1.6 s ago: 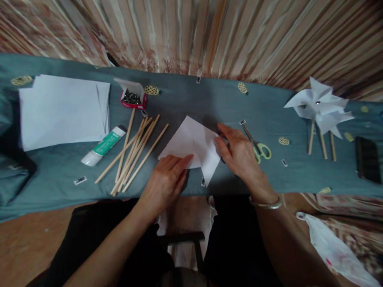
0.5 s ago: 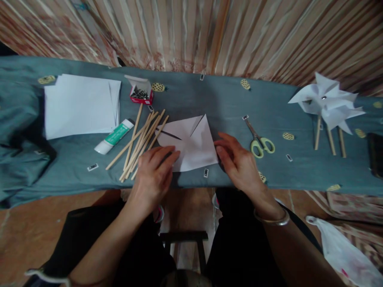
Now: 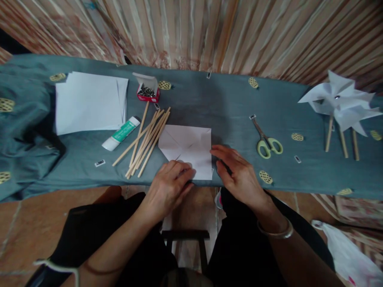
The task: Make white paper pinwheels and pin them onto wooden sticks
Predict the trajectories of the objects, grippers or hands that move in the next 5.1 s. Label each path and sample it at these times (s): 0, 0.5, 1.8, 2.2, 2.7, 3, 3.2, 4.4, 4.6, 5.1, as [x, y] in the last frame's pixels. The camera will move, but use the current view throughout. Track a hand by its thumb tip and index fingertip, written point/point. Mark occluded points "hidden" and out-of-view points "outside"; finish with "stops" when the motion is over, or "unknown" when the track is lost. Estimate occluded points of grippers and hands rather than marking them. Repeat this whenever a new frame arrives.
white paper pinwheel without a stick: [186, 149] [188, 148] [202, 151] [202, 150] [201, 150] [201, 150] [201, 151] [200, 151] [201, 152] [203, 154]
right hand: [221, 162]/[209, 153] [211, 139]/[210, 120] [210, 167]/[207, 170] [210, 167]/[206, 165] [210, 168]/[203, 165] [210, 168]/[204, 166] [210, 168]/[204, 167] [202, 166]/[194, 163] [207, 164]/[197, 162] [222, 142]/[216, 131]

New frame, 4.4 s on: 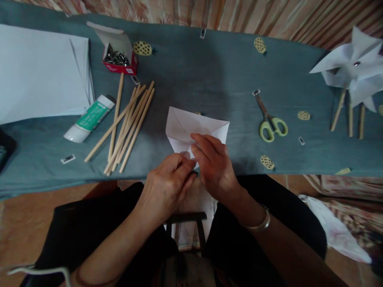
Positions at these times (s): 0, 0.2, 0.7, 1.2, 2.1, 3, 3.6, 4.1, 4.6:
white paper pinwheel without a stick: [193, 138] [194, 139] [197, 142] [202, 145] [198, 138] stops
left hand: [192, 172]/[197, 165] [191, 172]/[195, 165] [187, 170]/[193, 163] [174, 146]/[188, 137] [197, 174]/[205, 163] [204, 177]/[214, 170] [198, 172]/[207, 163] stops
right hand: [195, 156]/[187, 152] [202, 153]/[190, 151] [219, 125]/[211, 112] [235, 157]/[231, 145] [220, 157]/[214, 152] [213, 156]/[209, 155] [215, 161]/[203, 152] [213, 161]/[200, 154] [211, 160]/[201, 153]

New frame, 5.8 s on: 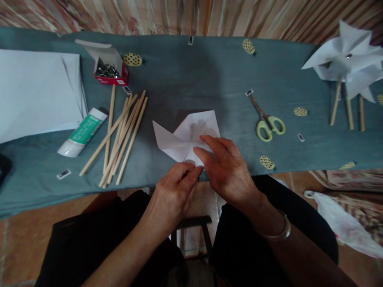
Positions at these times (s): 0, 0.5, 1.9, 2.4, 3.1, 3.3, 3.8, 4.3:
white paper pinwheel without a stick: [191, 140] [190, 140] [188, 143] [188, 145] [189, 146] [192, 144] [208, 150] [211, 148]
left hand: [197, 179]/[203, 168] [196, 177]/[203, 169] [192, 182]/[200, 174] [194, 179]/[198, 176] [184, 181]/[194, 164] [169, 177]/[180, 158] [206, 196]/[207, 178] [195, 177]/[202, 171]
right hand: [204, 162]/[194, 152] [203, 160]/[192, 150] [197, 156]/[187, 152] [208, 149]/[193, 140] [204, 121]/[192, 107] [216, 123]/[208, 116] [243, 146]/[241, 140] [239, 165]/[227, 158]

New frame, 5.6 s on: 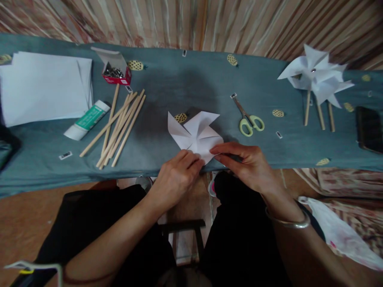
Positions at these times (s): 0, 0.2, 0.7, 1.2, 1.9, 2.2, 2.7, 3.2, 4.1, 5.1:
white paper pinwheel without a stick: [197, 139] [195, 138] [193, 137] [194, 137] [194, 137] [194, 137] [195, 136] [193, 136] [192, 140] [189, 143]
left hand: [200, 169]/[202, 163] [200, 168]/[203, 162] [198, 168]/[205, 160] [198, 167]/[204, 161] [199, 165]/[205, 160] [197, 165]/[204, 160] [196, 165]/[204, 160] [196, 164]/[203, 159] [177, 142]/[180, 136] [148, 119]/[152, 109]
right hand: [216, 157]/[209, 155] [210, 153]/[204, 146] [206, 147]/[200, 139] [205, 152]/[195, 147] [203, 152]/[191, 148] [202, 152]/[191, 146] [204, 150]/[193, 147] [202, 151]/[193, 142] [202, 147]/[193, 144] [204, 147]/[192, 142]

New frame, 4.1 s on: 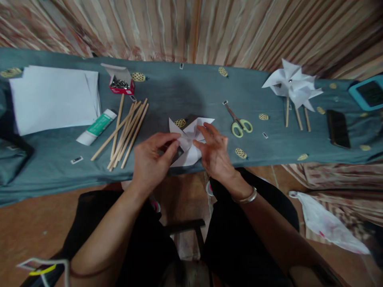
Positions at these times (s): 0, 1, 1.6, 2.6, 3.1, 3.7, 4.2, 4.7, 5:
white paper pinwheel without a stick: [192, 142] [190, 144] [190, 143] [193, 143] [192, 141] [190, 134] [177, 139] [174, 132] [172, 134]
left hand: [180, 143]/[183, 139] [158, 125]/[160, 117] [168, 119]/[169, 113] [159, 118]/[160, 110] [173, 145]/[163, 124] [171, 136]/[167, 126] [180, 143]/[175, 133] [179, 132]/[175, 127] [176, 132]/[174, 125]
right hand: [201, 148]/[192, 145] [203, 147]/[191, 144] [199, 145]/[191, 146] [210, 127]/[202, 120] [204, 143]/[206, 124] [201, 135]/[208, 115] [193, 136]/[199, 113] [190, 96]/[189, 97] [120, 84]/[117, 91]

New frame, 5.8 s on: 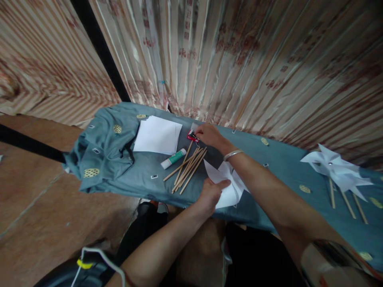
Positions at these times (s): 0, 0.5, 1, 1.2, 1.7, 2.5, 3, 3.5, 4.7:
white paper pinwheel without a stick: [227, 182] [227, 182] [227, 183] [227, 183] [227, 183] [215, 172] [216, 169] [216, 169] [221, 169]
small metal thumbtack: hidden hidden hidden hidden [196, 132] [238, 156] [237, 158] [244, 158] [244, 163]
left hand: [234, 181]/[229, 174] [234, 181]/[230, 174] [233, 182]/[231, 175] [233, 183]/[231, 175] [232, 183]/[230, 175] [220, 174]/[214, 168] [219, 171]/[211, 165] [220, 171]/[213, 166] [224, 171]/[218, 167]
right hand: [199, 134]/[195, 136] [197, 134]/[195, 134] [197, 133]/[195, 135] [198, 133]/[196, 134] [198, 133]/[195, 134] [241, 156]/[239, 157] [239, 160]/[236, 157] [249, 160]/[245, 158] [245, 164]/[243, 162]

